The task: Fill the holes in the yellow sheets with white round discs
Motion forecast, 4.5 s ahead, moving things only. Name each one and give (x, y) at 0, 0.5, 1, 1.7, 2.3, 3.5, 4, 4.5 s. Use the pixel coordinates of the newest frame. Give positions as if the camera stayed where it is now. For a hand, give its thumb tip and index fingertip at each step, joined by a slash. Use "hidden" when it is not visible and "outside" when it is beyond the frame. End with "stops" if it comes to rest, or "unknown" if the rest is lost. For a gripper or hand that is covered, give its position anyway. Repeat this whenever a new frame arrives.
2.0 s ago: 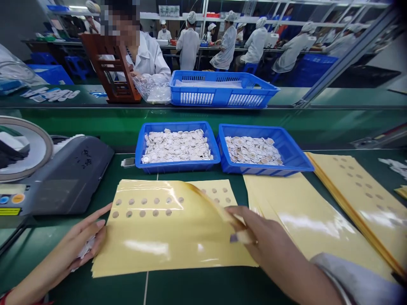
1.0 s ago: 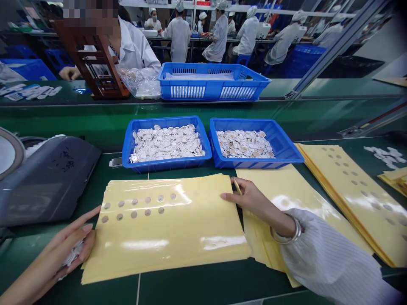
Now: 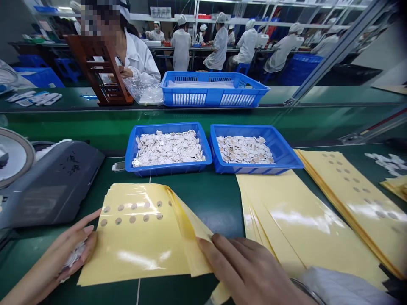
stack of yellow sheets with grey dots: (149, 230) (160, 231) (158, 237) (189, 217) (180, 221) stops
small blade with taped handle: (219, 294) (243, 285) (238, 217) (235, 181) (170, 226) (189, 187) (196, 183) (189, 191)
handful of white discs: (74, 256) (75, 253) (73, 255) (124, 207) (154, 205) (150, 203) stops
left hand: (95, 221)/(102, 211) (96, 221)/(103, 209) (94, 220)/(103, 208) (130, 185)/(127, 190) (156, 190)/(156, 192) (162, 186)/(165, 191) stops
right hand: (225, 276)/(202, 249) (238, 258)/(211, 225) (253, 281)/(224, 262) (231, 191)/(237, 173) (167, 207)/(158, 212) (186, 182)/(193, 186) (182, 186)/(194, 185) (186, 188)/(189, 192)

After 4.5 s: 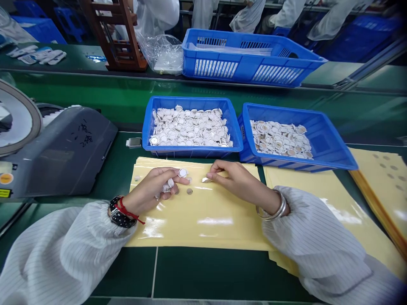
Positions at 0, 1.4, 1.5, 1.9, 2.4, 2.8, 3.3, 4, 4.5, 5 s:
small blade with taped handle: (211, 178) (205, 176) (207, 175) (212, 174) (221, 171) (225, 169) (205, 173) (201, 174) stops
right hand: (208, 174)/(210, 178) (214, 172)/(206, 171) (213, 173)/(205, 169) (210, 173)/(207, 177) (216, 168)/(218, 170) (206, 177)/(220, 172) (190, 171)/(203, 172) (186, 173)/(200, 174) (185, 172)/(200, 174) (186, 177)/(192, 171)

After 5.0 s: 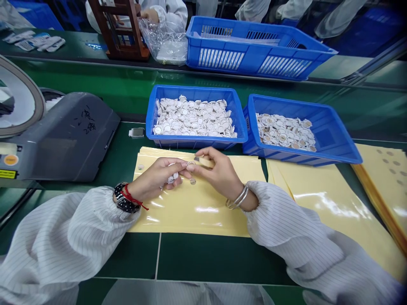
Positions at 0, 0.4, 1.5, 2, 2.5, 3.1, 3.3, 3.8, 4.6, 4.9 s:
small blade with taped handle: (204, 161) (304, 121) (211, 167) (210, 162) (211, 163) (210, 163) (210, 163) (206, 166) stops
white round disc: (188, 167) (297, 110) hidden hidden hidden hidden hidden hidden hidden hidden
left hand: (191, 164)/(193, 170) (178, 153)/(186, 163) (178, 162)/(190, 159) (186, 164)/(194, 164) (184, 167)/(195, 166) (191, 164)/(192, 172) (188, 160)/(192, 166) (186, 163)/(195, 167) (188, 168)/(194, 168) (191, 167)/(196, 168)
right hand: (190, 167)/(196, 161) (285, 120)/(298, 109) (193, 175)/(207, 171) (193, 159)/(204, 162) (194, 159)/(204, 162) (194, 159)/(205, 163) (193, 160)/(204, 164) (189, 168)/(201, 167) stops

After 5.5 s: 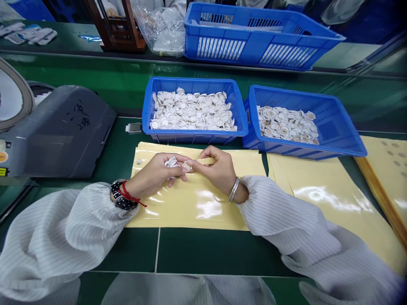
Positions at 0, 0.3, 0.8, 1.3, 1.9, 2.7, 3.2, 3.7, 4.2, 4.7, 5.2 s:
small blade with taped handle: (206, 161) (209, 158) (202, 170) (321, 102) (203, 159) (207, 158) (207, 159) (206, 159) (229, 140) (190, 168) (195, 167)
handful of white discs: (171, 164) (172, 165) (172, 168) (168, 171) (168, 171) (169, 171) (170, 171) (171, 170) (169, 167) (165, 163) (167, 167)
white round disc: (187, 167) (188, 167) (188, 167) (273, 107) hidden hidden hidden hidden hidden hidden hidden
white round disc: hidden hidden hidden hidden (183, 160) (185, 159) (186, 159) (188, 160) (217, 134) hidden hidden
white round disc: hidden hidden hidden hidden hidden hidden hidden hidden (182, 160) (172, 148) (176, 150)
left hand: (193, 168)/(196, 163) (193, 167)/(191, 166) (192, 163)/(193, 164) (180, 154)/(187, 154) (184, 157)/(189, 156) (187, 158)/(189, 158) (187, 158)/(191, 160) (187, 159)/(189, 160) (187, 159)/(188, 153) (175, 148)/(173, 149) (180, 151)/(181, 146)
right hand: (188, 162)/(201, 163) (193, 156)/(202, 158) (184, 175)/(187, 164) (279, 99)/(287, 95) (203, 155)/(206, 159) (191, 157)/(204, 157) (188, 159)/(202, 160) (191, 157)/(203, 159) (216, 135)/(220, 139) (187, 166)/(187, 168) (184, 169)/(189, 170)

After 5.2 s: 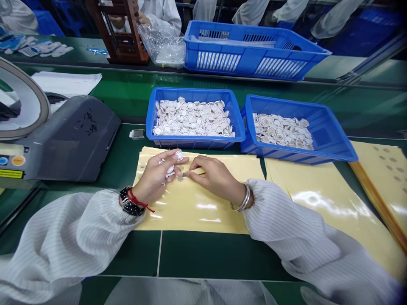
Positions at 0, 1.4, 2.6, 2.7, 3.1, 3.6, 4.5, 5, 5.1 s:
small blade with taped handle: (196, 171) (204, 161) (203, 162) (203, 161) (205, 155) (251, 126) (197, 165) (202, 161) (206, 157)
white round disc: (178, 155) (185, 162) (185, 163) (185, 163) (186, 162) (238, 123) hidden hidden hidden
left hand: (182, 155)/(182, 151) (188, 166)/(189, 158) (188, 165)/(189, 158) (187, 165)/(189, 158) (188, 166)/(187, 156) (181, 153)/(185, 155) (182, 158)/(185, 153) (178, 154)/(187, 152) (182, 160)/(188, 152)
right hand: (186, 173)/(191, 174) (188, 159)/(201, 163) (186, 160)/(200, 164) (186, 159)/(201, 163) (196, 153)/(204, 154) (242, 126)/(235, 124) (197, 157)/(198, 162) (190, 164)/(201, 161) (190, 161)/(202, 160)

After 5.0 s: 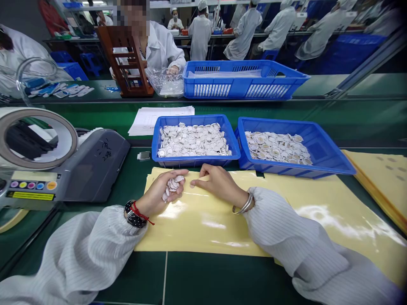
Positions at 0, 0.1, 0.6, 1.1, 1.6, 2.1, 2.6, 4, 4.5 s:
left hand: (181, 173)/(189, 171) (184, 179)/(189, 171) (183, 180)/(191, 180) (185, 180)/(192, 180) (185, 180)/(192, 180) (184, 180)/(192, 178) (182, 181)/(191, 177) (190, 181)/(191, 173) (189, 178)/(193, 183)
right hand: (192, 182)/(203, 179) (192, 179)/(203, 178) (187, 178)/(199, 179) (185, 179)/(198, 180) (185, 179)/(198, 180) (186, 179)/(199, 180) (185, 179)/(199, 180) (184, 184)/(179, 182) (188, 175)/(190, 181)

